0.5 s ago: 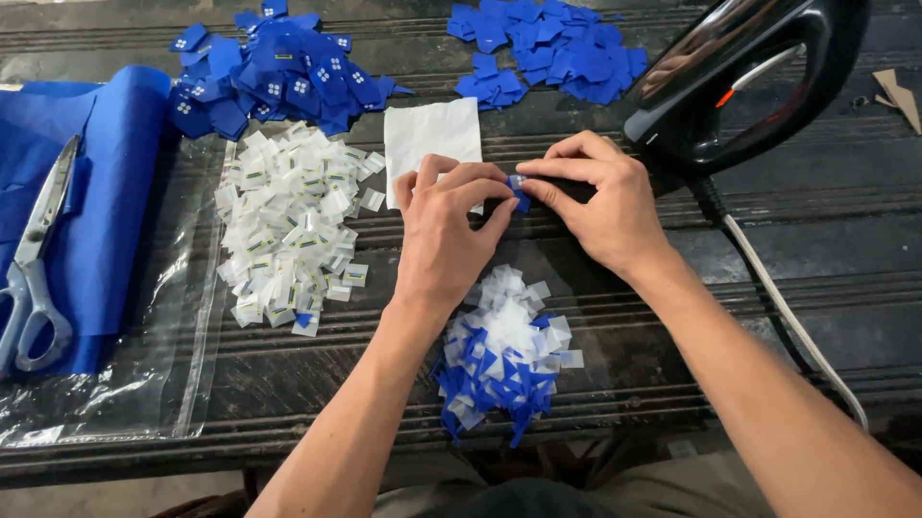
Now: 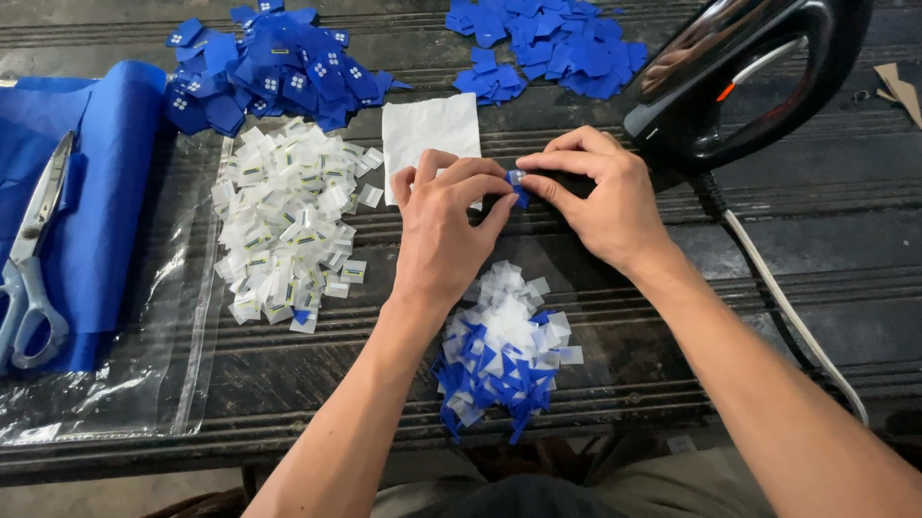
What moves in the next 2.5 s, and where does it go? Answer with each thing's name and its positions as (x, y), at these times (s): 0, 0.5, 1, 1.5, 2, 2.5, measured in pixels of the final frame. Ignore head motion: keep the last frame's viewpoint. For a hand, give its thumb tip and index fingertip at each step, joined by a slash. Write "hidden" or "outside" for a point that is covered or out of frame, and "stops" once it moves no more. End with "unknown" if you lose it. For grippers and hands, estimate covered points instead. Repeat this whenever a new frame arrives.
white square cloth: (431, 144) (431, 144) (427, 145) (482, 129) (518, 160) (521, 186)
left hand: (514, 195)/(509, 196) (514, 193)/(511, 195) (457, 220)/(467, 176) (497, 186)/(518, 150) (459, 158)/(435, 112) (477, 181)/(461, 137)
right hand: (522, 178)/(520, 161) (547, 147)/(540, 142) (556, 146)/(543, 143) (565, 128)/(531, 164) (565, 142)/(560, 177) (558, 165)/(576, 190)

